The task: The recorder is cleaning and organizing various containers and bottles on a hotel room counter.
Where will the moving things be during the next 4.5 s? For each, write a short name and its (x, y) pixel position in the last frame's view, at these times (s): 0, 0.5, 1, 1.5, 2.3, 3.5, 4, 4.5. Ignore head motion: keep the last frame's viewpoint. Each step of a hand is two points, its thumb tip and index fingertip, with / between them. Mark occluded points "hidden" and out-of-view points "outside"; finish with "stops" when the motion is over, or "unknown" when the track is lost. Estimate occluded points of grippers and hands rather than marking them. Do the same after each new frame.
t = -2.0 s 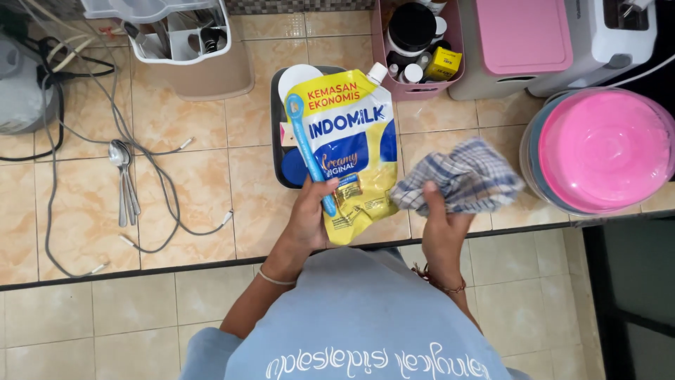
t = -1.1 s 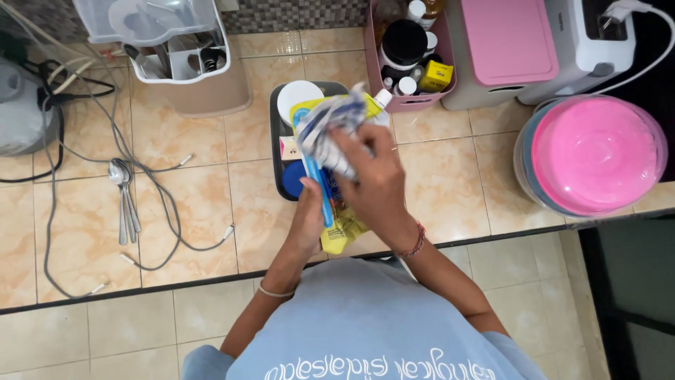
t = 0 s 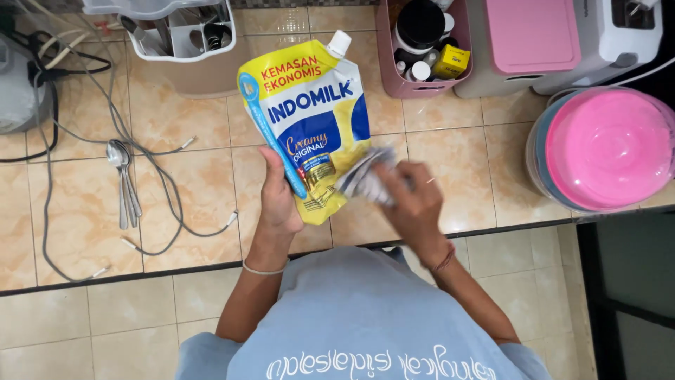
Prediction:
Indomilk spouted pouch with blue clip: (308, 129) (374, 145) (342, 186) (336, 191) (376, 216) (426, 143) stops
blue and white checkered cloth: (366, 177) (452, 192) (361, 233) (351, 203) (438, 198) (501, 162) (447, 165) (387, 186)
dark jar with blue lid: (303, 171) (303, 171) (303, 171) (303, 171) (303, 171) (304, 153) (249, 161) (295, 196)
left hand: (261, 149)/(312, 128) (360, 153)/(326, 120) (301, 126)/(357, 147) (331, 162)/(381, 160) (381, 166)/(423, 168) (319, 174)/(286, 149) (195, 159)/(226, 119) (243, 174)/(302, 156)
right hand: (379, 189)/(378, 164) (442, 193)/(452, 167) (373, 240)/(368, 222) (365, 217)/(361, 193) (409, 217)/(414, 174) (479, 159)/(506, 150) (452, 180)/(460, 145) (395, 189)/(400, 165)

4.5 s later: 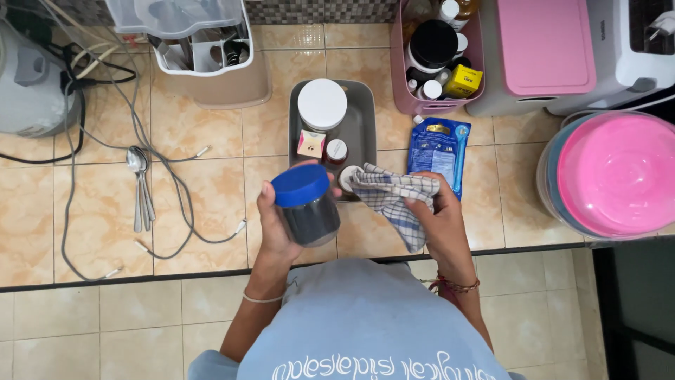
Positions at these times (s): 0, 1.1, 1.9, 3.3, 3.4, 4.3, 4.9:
blue and white checkered cloth: (395, 198) (371, 197) (376, 222) (355, 217) (372, 193) (516, 237) (490, 233)
dark jar with blue lid: (306, 205) (337, 190) (343, 210) (306, 192) (326, 203) (446, 178) (442, 178)
left hand: (257, 181)/(314, 166) (332, 206)/(341, 173) (310, 208)/(322, 160) (280, 206)/(307, 143) (293, 216)/(317, 156) (456, 204)/(444, 149) (399, 188)/(405, 151)
right hand: (404, 202)/(409, 179) (357, 218)/(354, 196) (351, 242)/(361, 225) (345, 243)/(347, 221) (359, 217)/(358, 189) (565, 226)/(542, 211) (537, 217)/(512, 201)

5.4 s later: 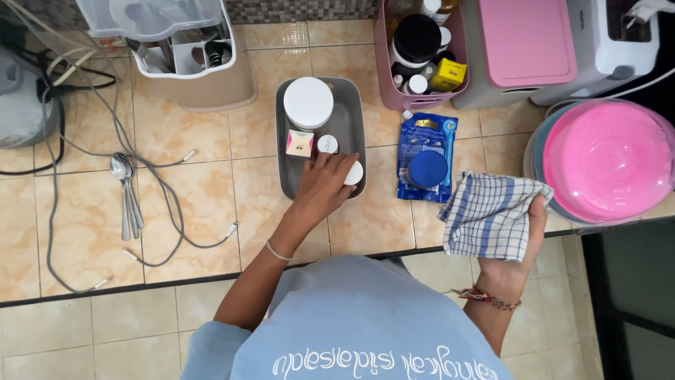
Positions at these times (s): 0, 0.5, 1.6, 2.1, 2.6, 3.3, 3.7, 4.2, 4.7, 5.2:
blue and white checkered cloth: (493, 215) (442, 216) (377, 209) (364, 212) (346, 236) (343, 237) (340, 228) (338, 251) (415, 216) (409, 214)
orange-labelled jar with white lid: (351, 173) (316, 180) (342, 216) (337, 214) (319, 202) (331, 196) (308, 198) (293, 240) (221, 157) (233, 160)
left hand: (352, 189)/(353, 155) (277, 157)/(318, 132) (327, 206)/(335, 162) (310, 190)/(338, 165) (294, 182)/(327, 157) (297, 220)/(347, 187) (295, 206)/(323, 174) (334, 248)/(265, 215) (245, 157)/(208, 147) (296, 169)/(285, 143)
right hand: (543, 200)/(520, 184) (470, 209)/(469, 183) (373, 216)/(371, 196) (367, 229)/(355, 205) (354, 257)/(332, 244) (339, 257)/(327, 238) (337, 257)/(317, 240) (334, 207)/(310, 209) (442, 190)/(420, 180) (437, 187)/(414, 177)

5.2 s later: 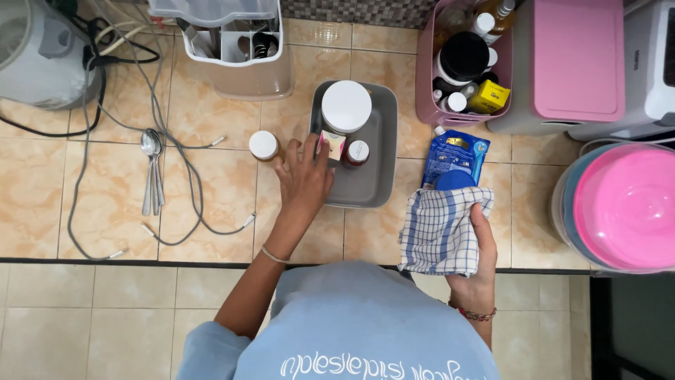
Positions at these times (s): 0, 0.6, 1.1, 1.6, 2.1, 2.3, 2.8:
blue and white checkered cloth: (443, 230) (436, 229) (377, 206) (362, 248) (379, 231) (368, 226) (369, 224)
small pink and cream box: (331, 146) (340, 167) (341, 193) (345, 199) (342, 210) (337, 198) (338, 198)
left hand: (330, 169)/(324, 142) (345, 189)/(312, 139) (324, 202)/(334, 155) (320, 206)/(340, 159) (331, 222)/(350, 187) (326, 204)/(338, 156) (349, 248)/(344, 173)
right hand: (478, 207)/(452, 192) (466, 213)/(453, 193) (362, 229)/(363, 208) (353, 261)/(354, 247) (355, 246)/(366, 230) (351, 252)/(354, 234) (353, 250)/(356, 237)

